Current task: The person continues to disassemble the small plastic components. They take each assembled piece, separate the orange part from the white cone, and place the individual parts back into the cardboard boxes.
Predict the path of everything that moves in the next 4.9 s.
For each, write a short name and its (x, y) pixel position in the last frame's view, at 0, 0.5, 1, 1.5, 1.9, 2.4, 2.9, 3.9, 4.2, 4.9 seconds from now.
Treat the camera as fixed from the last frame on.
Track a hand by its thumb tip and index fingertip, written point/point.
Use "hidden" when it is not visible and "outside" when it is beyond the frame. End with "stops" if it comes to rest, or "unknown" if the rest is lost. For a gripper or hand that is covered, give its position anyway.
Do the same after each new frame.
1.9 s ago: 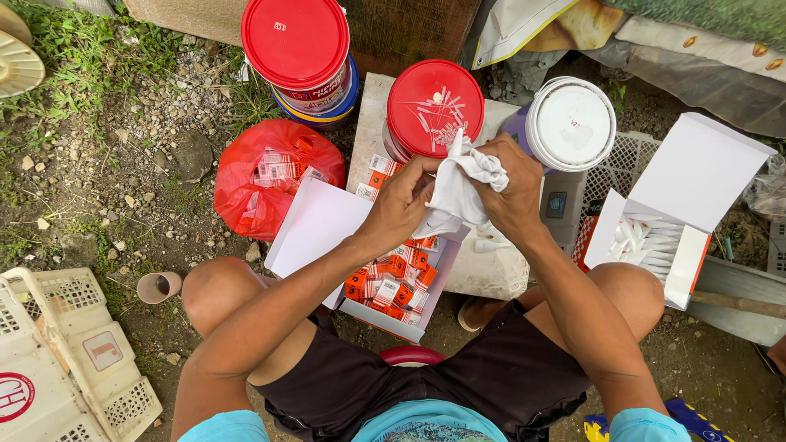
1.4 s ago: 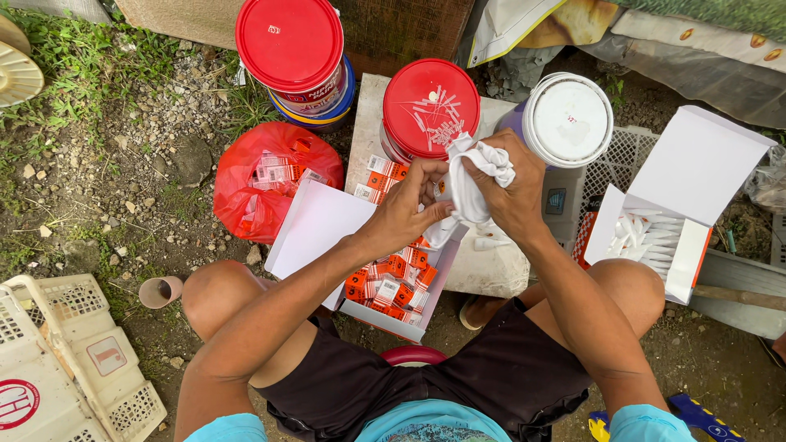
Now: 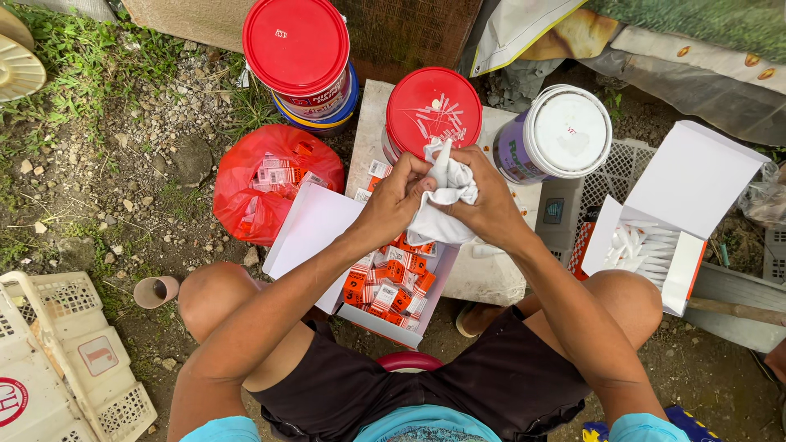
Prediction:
white cloth rag: (442, 194) (441, 202) (436, 202) (433, 206) (451, 195) (459, 198) (484, 192) (491, 140) (428, 184) (432, 206)
small white cone-tipped bottle: hidden (435, 176) (415, 160) (409, 150) (430, 162) (436, 181) (443, 200) (445, 213) (435, 196) (409, 150)
left hand: (429, 179)/(433, 174) (434, 172)/(435, 168) (412, 158)/(431, 147) (408, 149)/(426, 138) (429, 180)/(442, 170) (440, 188)/(457, 172) (448, 208)/(448, 193) (444, 184)/(453, 174) (431, 190)/(426, 166) (414, 151)/(414, 137)
right hand: (428, 198)/(440, 158) (442, 176)/(440, 170) (430, 192)/(439, 163) (431, 192)/(437, 188) (439, 176)/(443, 167) (446, 182)/(462, 146) (494, 143)/(511, 122) (509, 154)/(528, 119) (433, 186)/(438, 159) (428, 182)/(440, 154)

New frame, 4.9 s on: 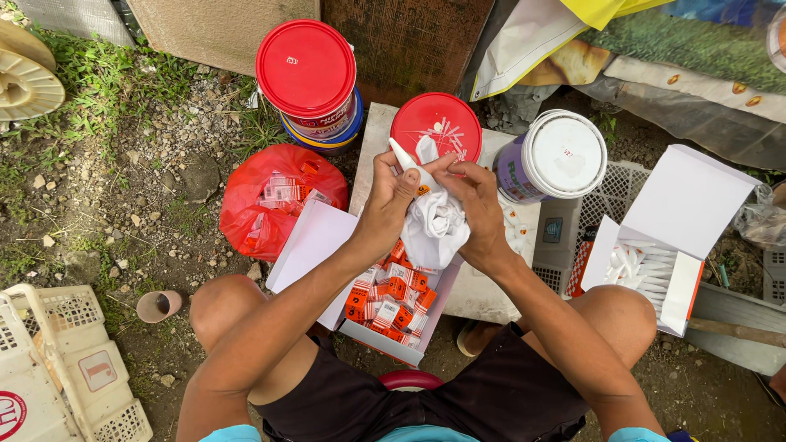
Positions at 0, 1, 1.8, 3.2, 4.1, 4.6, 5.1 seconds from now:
white cloth rag: (435, 223) (448, 228) (463, 208) (579, 162) stops
small white cone-tipped bottle: (413, 171) (424, 176) (432, 178) (407, 153) (418, 148) (432, 155) (400, 135)
small orange and white carton: hidden hidden hidden (443, 215) (442, 223) (465, 201) (443, 177)
left hand: (417, 172)/(417, 159) (424, 191)/(438, 157) (431, 195)/(442, 179) (408, 162)/(416, 146) (412, 172)/(438, 174) (453, 223)/(461, 158) (435, 189)/(427, 147)
right hand: (431, 201)/(442, 174) (437, 208)/(447, 191) (449, 187)/(468, 167) (507, 181)/(512, 164) (453, 234)/(457, 225) (461, 219)/(448, 203) (460, 206)/(454, 172)

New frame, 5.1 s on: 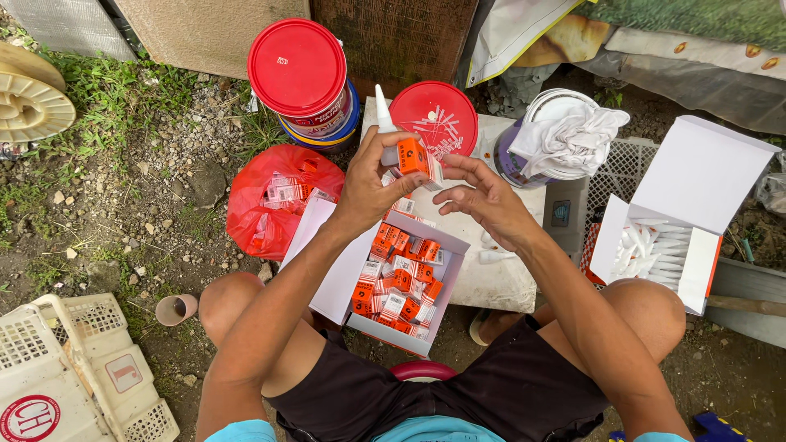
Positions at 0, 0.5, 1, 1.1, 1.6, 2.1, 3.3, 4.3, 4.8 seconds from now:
small white cone-tipped bottle: (386, 125) (439, 176) (443, 173) (446, 176) (446, 185) (444, 186) (420, 153) (424, 160) (426, 159)
small orange and white carton: (418, 162) (443, 201) (456, 204) (457, 207) (455, 213) (454, 216) (442, 187) (446, 191) (450, 190)
left hand: (425, 176)/(415, 135) (449, 210)/(451, 180) (447, 213)/(458, 185) (448, 215)/(459, 189) (445, 222)/(457, 200) (454, 231)/(454, 202) (444, 205)/(443, 170) (447, 215)/(448, 177) (449, 213)/(450, 175)
right hand: (453, 193)/(447, 160) (442, 215)/(449, 177) (476, 204)/(469, 181) (472, 212)/(467, 187) (467, 226)/(459, 197) (465, 230)/(458, 200) (474, 185)/(470, 181) (465, 198)/(465, 190) (462, 228)/(466, 208)

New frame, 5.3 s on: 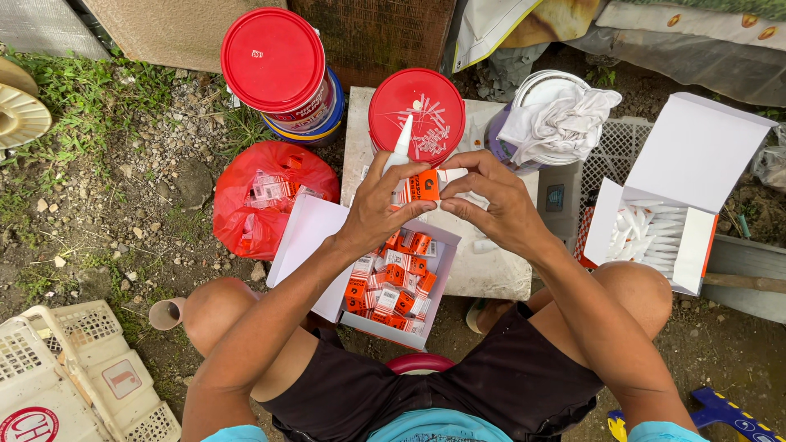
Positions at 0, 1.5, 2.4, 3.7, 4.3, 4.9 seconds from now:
small white cone-tipped bottle: (399, 150) (440, 215) (465, 183) hidden hidden hidden
small orange and white carton: (419, 187) (449, 243) (416, 193) (374, 150) (367, 144) (372, 150)
left hand: (431, 203)/(427, 166) (448, 265)/(469, 214) (431, 213)/(433, 163) (382, 166)/(383, 122) stops
right hand: (442, 203)/(440, 194) (463, 198)/(460, 187) (493, 173)/(501, 157) (437, 127)/(436, 117) (433, 120)/(439, 118) (443, 131)/(448, 128)

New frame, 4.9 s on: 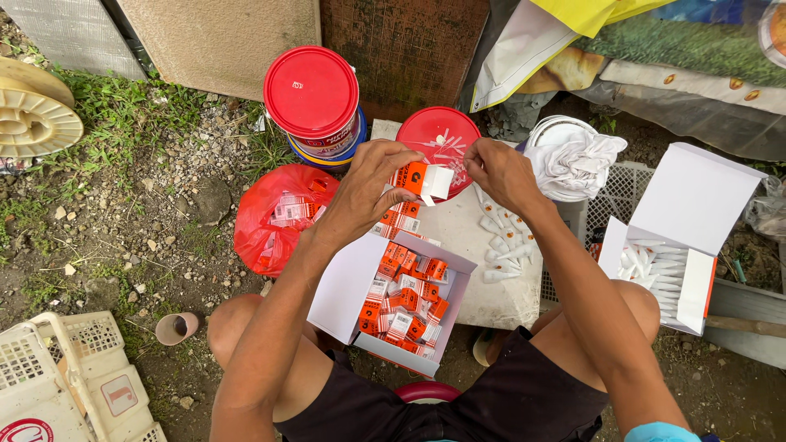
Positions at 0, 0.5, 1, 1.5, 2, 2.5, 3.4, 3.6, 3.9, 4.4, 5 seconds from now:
small orange and white carton: (414, 178) (431, 184) (425, 188) (428, 190) (420, 195) (427, 199) (437, 201) (437, 203) (437, 196) (437, 207) (439, 204)
thin clear applicator tip: (459, 155) (475, 180) hidden hidden hidden hidden hidden hidden hidden hidden hidden
left hand: (417, 192)/(420, 155) (429, 195)/(444, 160) (424, 199)/(439, 164) (431, 204)/(441, 168) (422, 210)/(432, 175) (431, 210)/(442, 176) (444, 216)/(450, 183) (446, 218)/(450, 185) (446, 213)/(442, 176) (453, 222)/(444, 182) (434, 204)/(439, 182)
right hand: (468, 166)/(472, 164) (495, 181)/(504, 185) (483, 193)/(479, 186) (487, 168)/(487, 158) (464, 183)/(465, 174) (463, 185)/(466, 178) (464, 195)/(466, 189) (463, 189)/(461, 187) (471, 223)/(481, 178) (468, 202)/(467, 190) (464, 206)/(453, 179)

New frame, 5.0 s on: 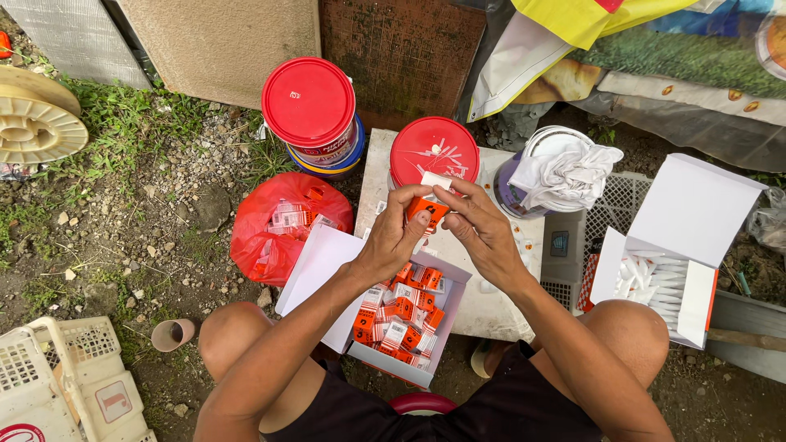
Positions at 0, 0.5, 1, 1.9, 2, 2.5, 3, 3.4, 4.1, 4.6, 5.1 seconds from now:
small orange and white carton: (427, 212) (434, 209) (433, 205) (423, 209) (421, 207) (435, 266) (432, 280) (436, 292) (444, 314) stops
small white cone-tipped bottle: hidden hidden hidden hidden hidden hidden hidden hidden (473, 213) (433, 207) (427, 181)
left hand: (422, 212)/(428, 190) (428, 214)/(430, 184) (433, 217)/(427, 185) (426, 212)/(428, 194) (426, 214)/(425, 202) (433, 266)/(425, 259) (417, 305)/(431, 296) (426, 296)/(432, 283) (422, 225)/(437, 211) (440, 214)/(451, 204) (433, 201)/(431, 190)
right hand: (452, 215)/(441, 187) (459, 210)/(480, 185) (462, 204)/(474, 179) (469, 198)/(473, 182) (498, 180)/(498, 173) (502, 247)/(504, 244) (488, 247)/(489, 232) (483, 245)/(486, 231) (473, 212)/(473, 199) (464, 206)/(464, 196) (556, 182)/(562, 173)

